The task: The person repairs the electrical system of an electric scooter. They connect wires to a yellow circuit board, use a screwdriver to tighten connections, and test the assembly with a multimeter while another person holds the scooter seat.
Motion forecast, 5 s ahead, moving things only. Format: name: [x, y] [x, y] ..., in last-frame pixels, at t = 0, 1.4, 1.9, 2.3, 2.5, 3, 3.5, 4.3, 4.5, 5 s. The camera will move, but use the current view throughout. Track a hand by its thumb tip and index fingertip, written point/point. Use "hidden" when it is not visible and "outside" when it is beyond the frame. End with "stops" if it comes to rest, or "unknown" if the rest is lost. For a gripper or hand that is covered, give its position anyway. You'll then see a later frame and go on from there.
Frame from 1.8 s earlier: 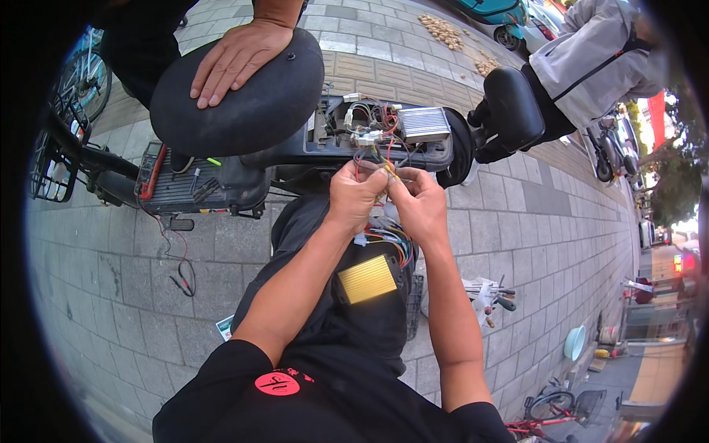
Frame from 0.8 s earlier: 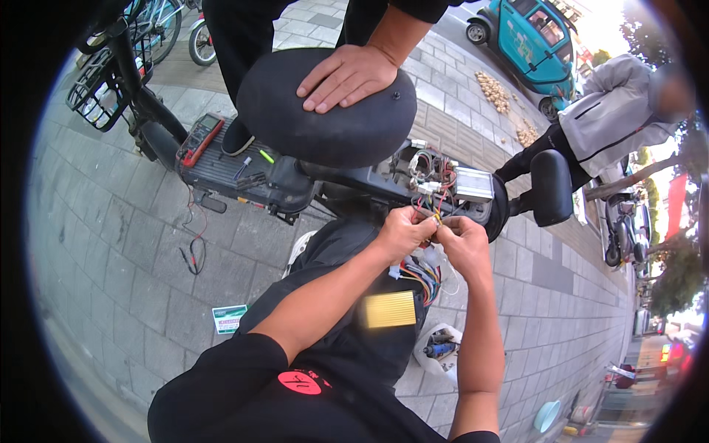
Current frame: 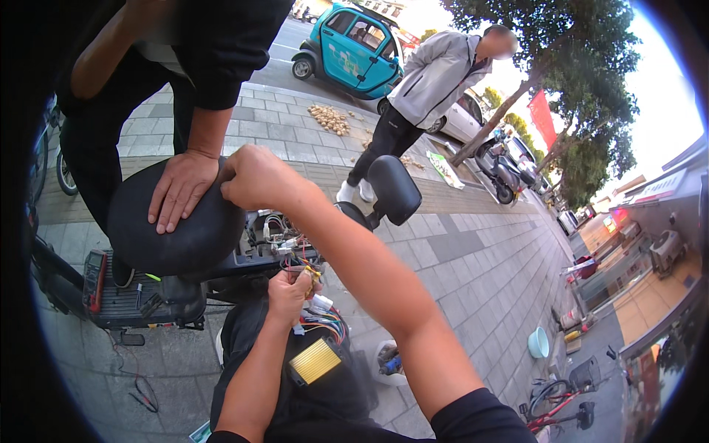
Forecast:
right hand: [231, 189]/[228, 184] [319, 280]/[318, 270] [317, 278]/[323, 274] [321, 274]/[324, 264] [323, 275]/[324, 265] [325, 282]/[325, 277] [324, 286]/[323, 279] [318, 279]/[324, 278] [321, 281]/[326, 280] [324, 277]/[324, 273]

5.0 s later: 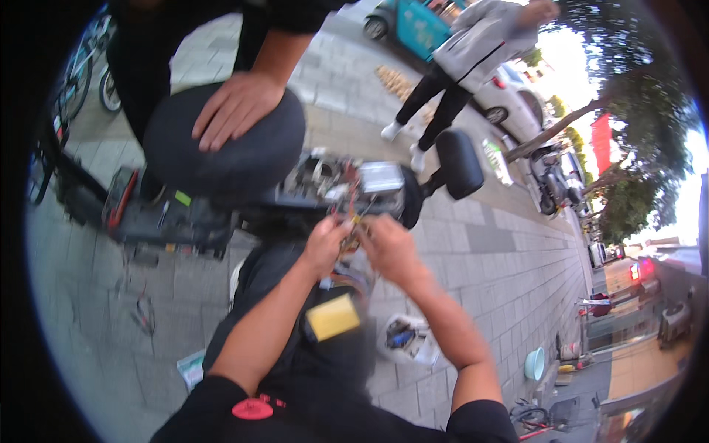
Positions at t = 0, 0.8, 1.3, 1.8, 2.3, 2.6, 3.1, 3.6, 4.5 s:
yellow terminal block with wires: [352, 230] [352, 236] [351, 239] [350, 238] [350, 238] [351, 237] [350, 238] [351, 238] [340, 241]
right hand: [365, 236]/[367, 231] [365, 233]/[367, 226] [366, 234]/[366, 224] [366, 234]/[366, 224] [366, 234]/[365, 225] [367, 226]/[373, 222] [360, 246]/[361, 249] [365, 238]/[368, 235] [357, 238]/[358, 228]

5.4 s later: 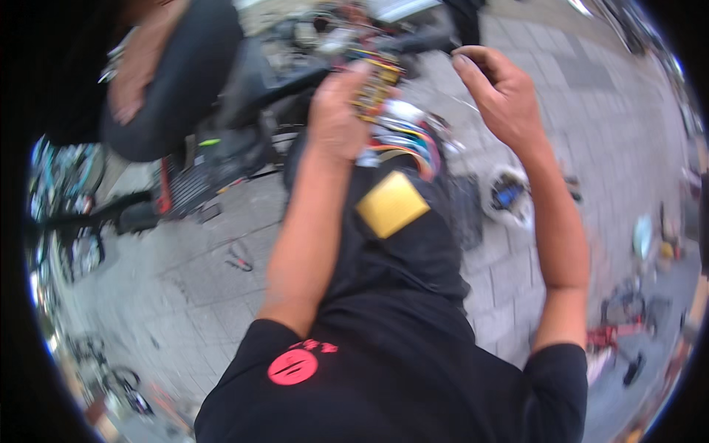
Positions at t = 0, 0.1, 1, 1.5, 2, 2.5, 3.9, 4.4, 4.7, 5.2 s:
yellow terminal block with wires: [376, 87] [370, 89] [349, 74] [358, 85] [372, 93] [384, 82] [384, 79] [376, 76] [373, 73] [379, 76]
T-handle socket wrench: hidden hidden [405, 260] [415, 248] [460, 255] [586, 207] [412, 152] [402, 201] [463, 149] [428, 142]
left hand: [364, 70]/[382, 70] [362, 70]/[368, 64] [334, 58]/[360, 51] [338, 58]/[373, 52] [369, 88]/[386, 67] [395, 90]/[396, 71] [403, 92]/[401, 67] [392, 87]/[394, 68] stops
right hand: [456, 71]/[456, 64] [486, 103]/[484, 104] [418, 253]/[419, 260] [425, 245]/[421, 252] [468, 253]/[469, 256] [580, 221]/[581, 203] [513, 222]/[491, 183] [510, 247]/[517, 203] [592, 154]/[578, 89] [552, 182]/[551, 88]

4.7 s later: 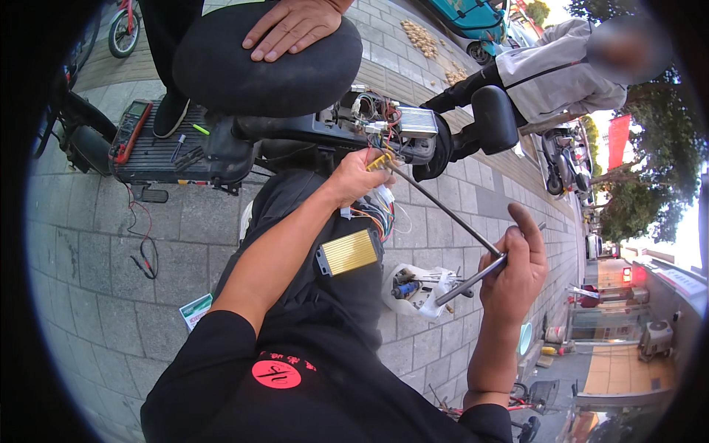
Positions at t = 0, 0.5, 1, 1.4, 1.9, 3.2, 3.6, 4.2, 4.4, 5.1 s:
T-handle socket wrench: [460, 224] [453, 215] [433, 216] [453, 211] [453, 213] [462, 206] [449, 293] hidden hidden hidden
left hand: [390, 176]/[395, 163] [386, 179]/[389, 166] [387, 178]/[393, 168] [385, 175]/[390, 164] [384, 176]/[389, 163] [386, 174]/[388, 160] [379, 152]/[387, 158] [373, 149]/[389, 155] [371, 147]/[389, 153] [364, 154]/[367, 158]
right hand: [510, 237]/[510, 211] [488, 249]/[503, 208] [461, 258]/[450, 241] [489, 230]/[503, 213] [499, 255]/[497, 204] [500, 238]/[485, 224] [433, 304]/[430, 300] [373, 296]/[376, 300] [415, 215]/[406, 216] [382, 189]/[377, 186]

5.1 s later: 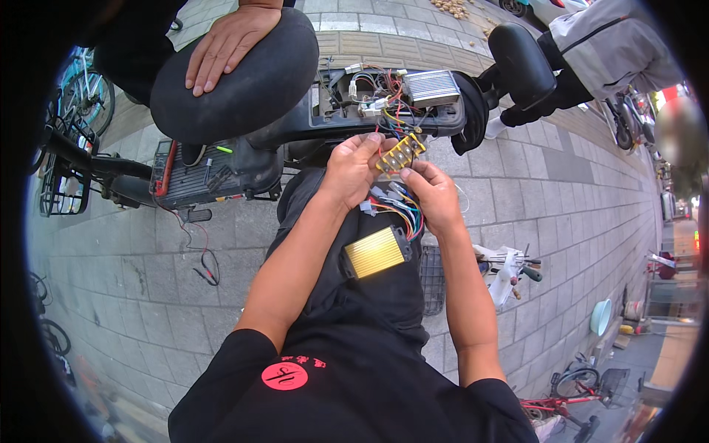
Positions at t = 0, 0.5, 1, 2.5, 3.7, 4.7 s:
left hand: [375, 135]/[381, 138] [375, 134]/[385, 139] [370, 133]/[387, 136] [396, 149]/[390, 148] [396, 148]/[395, 144] [399, 151]/[397, 148]
right hand: [404, 170]/[400, 168] [421, 176]/[406, 166] [399, 184]/[390, 171] [408, 166]/[405, 169] [414, 163]/[405, 162] [404, 168]/[417, 171]

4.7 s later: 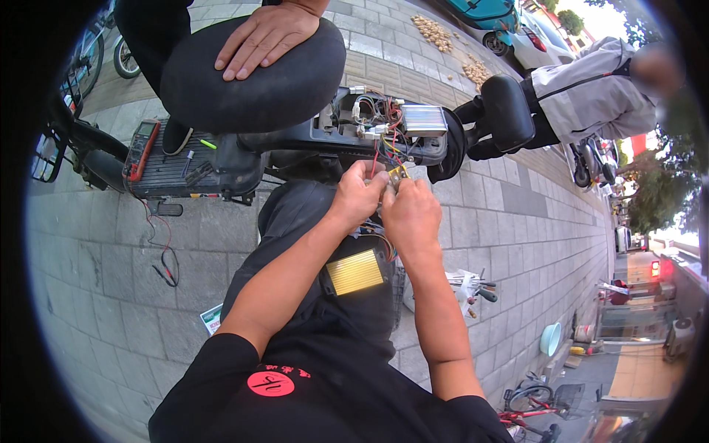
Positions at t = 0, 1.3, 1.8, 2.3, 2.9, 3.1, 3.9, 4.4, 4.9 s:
left hand: [385, 174]/[382, 170] [385, 174]/[384, 172] [386, 172]/[385, 170] [390, 182]/[371, 161] [395, 194]/[389, 185] [403, 198]/[401, 193] [395, 193]/[401, 183] [393, 192]/[395, 189] [393, 192]/[395, 186]
right hand: [391, 191]/[401, 195] [391, 194]/[395, 191] [388, 195]/[398, 191] [401, 192]/[402, 194] [408, 186]/[400, 188] [424, 199]/[424, 174] [400, 192]/[409, 208] [413, 201]/[400, 191] [401, 193]/[405, 186]

